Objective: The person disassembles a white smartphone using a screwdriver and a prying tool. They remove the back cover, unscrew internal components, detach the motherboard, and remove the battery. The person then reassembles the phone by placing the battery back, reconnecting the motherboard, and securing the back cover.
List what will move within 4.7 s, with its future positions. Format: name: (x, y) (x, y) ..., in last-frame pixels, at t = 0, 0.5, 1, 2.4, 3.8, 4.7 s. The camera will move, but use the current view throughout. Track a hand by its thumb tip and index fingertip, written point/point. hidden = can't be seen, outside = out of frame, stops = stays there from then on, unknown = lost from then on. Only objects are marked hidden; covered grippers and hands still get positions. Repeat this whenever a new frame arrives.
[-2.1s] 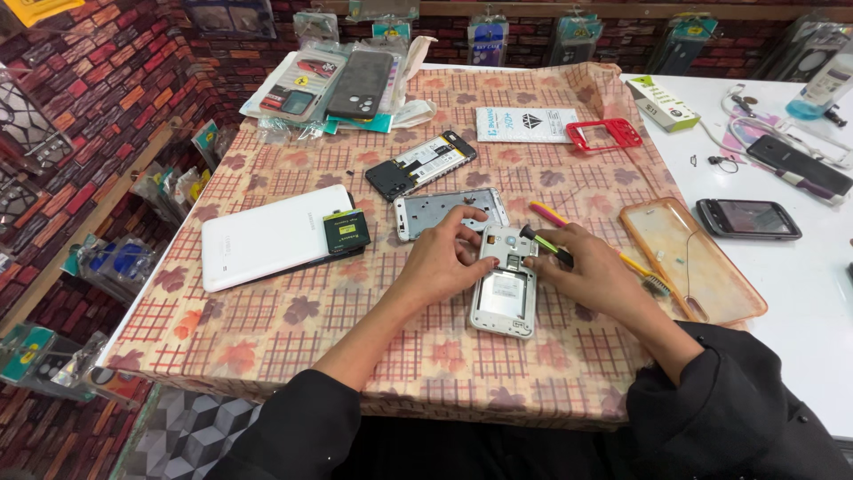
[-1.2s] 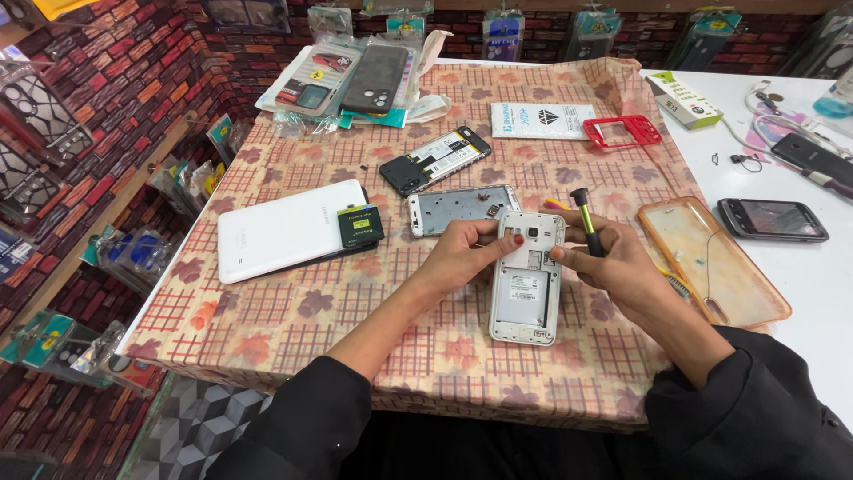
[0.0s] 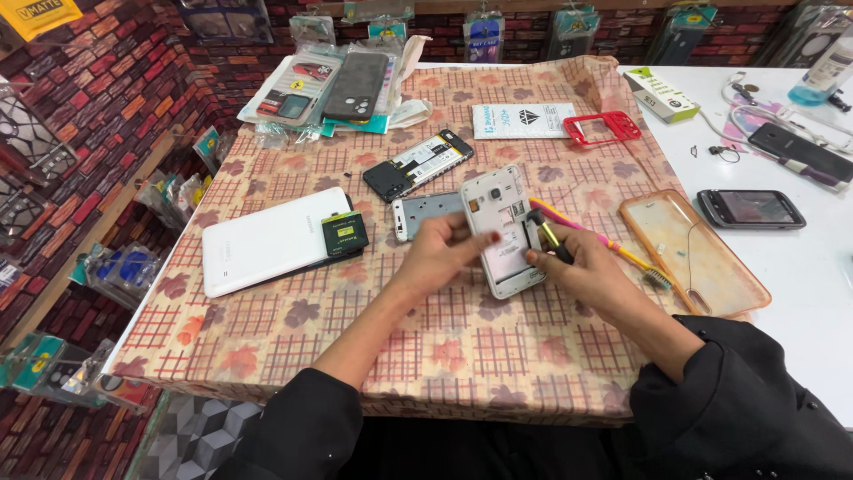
white smartphone with open back: (504, 232) (498, 217) (498, 215) (450, 264) (445, 277) (468, 314)
black and green screwdriver: (552, 239) (554, 238) (544, 247) (529, 251) (524, 259) (609, 199)
silver phone screen panel: (444, 216) (444, 216) (444, 216) (444, 216) (516, 279) (545, 275)
left hand: (493, 234)/(497, 230) (497, 242)/(501, 243) (504, 282)/(497, 234) (429, 183)/(432, 218) (427, 203)/(417, 223) (473, 242)/(439, 258)
right hand: (527, 256)/(525, 254) (524, 262)/(524, 262) (526, 261)/(522, 265) (514, 263)/(515, 268) (512, 312)/(498, 227) (595, 192)/(573, 201)

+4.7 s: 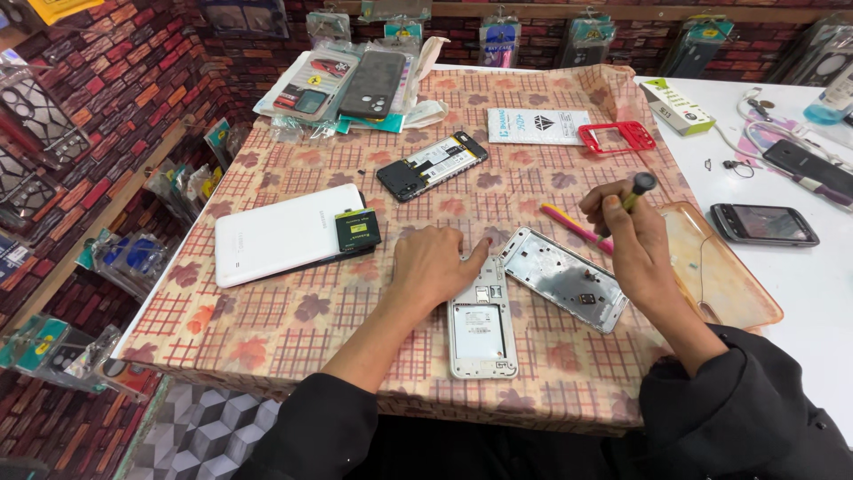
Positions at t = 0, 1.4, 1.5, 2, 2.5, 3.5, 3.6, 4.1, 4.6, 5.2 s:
white smartphone with open back: (480, 316) (484, 348) stops
black and green screwdriver: (626, 207) (578, 232) (578, 233) (572, 235) (563, 235) (568, 219) (568, 220) (567, 222) (556, 227) (552, 231)
left hand: (487, 244)/(452, 259) (462, 232)/(459, 233) (460, 236)/(459, 235) (463, 233)/(464, 229) (376, 167)/(371, 183) (471, 251)/(451, 248) (470, 247)/(451, 247) (492, 265)/(485, 258) (508, 301)/(514, 285) (506, 300)/(507, 290)
right hand: (613, 199)/(590, 207) (559, 230)/(557, 239) (559, 231)/(557, 240) (552, 243)/(549, 212) (543, 250)/(582, 192) (559, 244)/(582, 172) (559, 242)/(583, 173) (561, 241)/(596, 168) (547, 251)/(579, 178) (546, 254)/(577, 182)

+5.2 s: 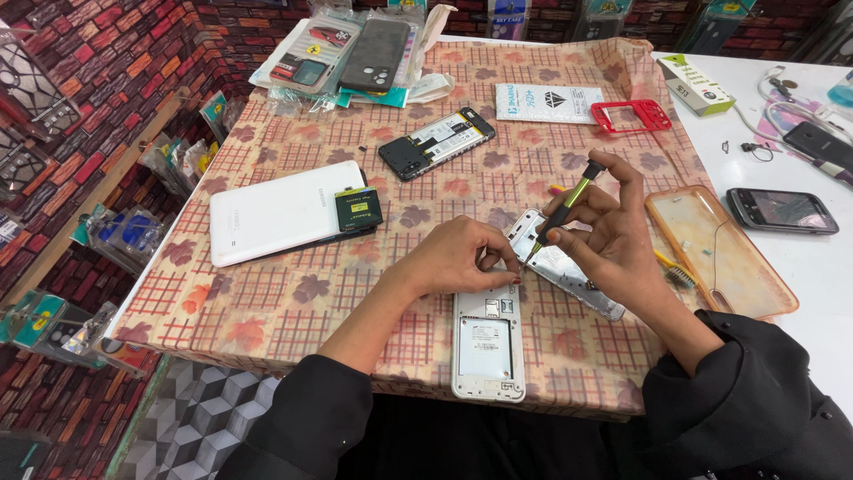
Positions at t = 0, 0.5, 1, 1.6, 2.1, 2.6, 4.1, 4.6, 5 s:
black and green screwdriver: (562, 211) (563, 212) (580, 204) (587, 204) (584, 207) (586, 208) (533, 230) stops
left hand: (511, 283)/(512, 273) (514, 275)/(512, 270) (516, 266)/(522, 262) (517, 267)/(523, 257) (520, 271)/(521, 260) (519, 272)/(522, 260) (493, 273)/(505, 267) (491, 261)/(501, 253) (493, 265)/(505, 256)
right hand: (554, 236)/(591, 158) (555, 237)/(593, 158) (564, 226)/(620, 151) (571, 223)/(638, 147) (568, 227)/(633, 154) (571, 227)/(639, 156) (526, 254)/(564, 198) (521, 252)/(562, 204) (516, 255)/(564, 207)

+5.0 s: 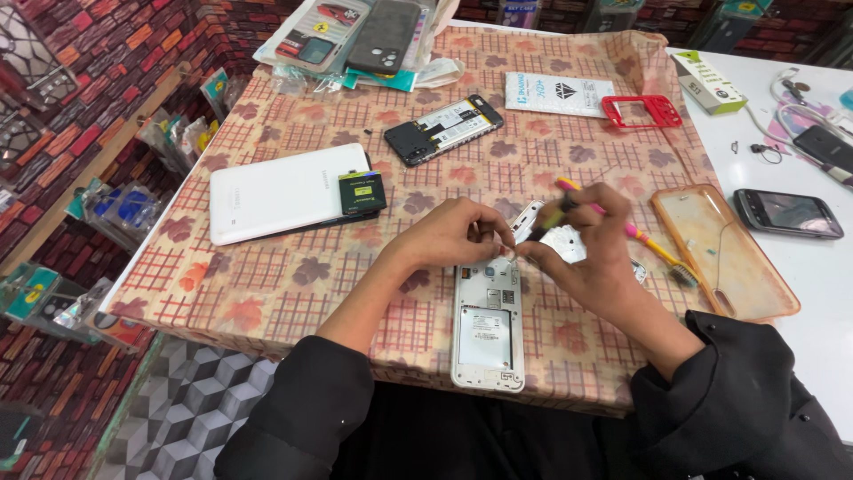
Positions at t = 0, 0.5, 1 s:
black and green screwdriver: (545, 224) (538, 226) (578, 204)
right hand: (521, 247)/(573, 199) (530, 244)/(570, 199) (569, 219)/(615, 160)

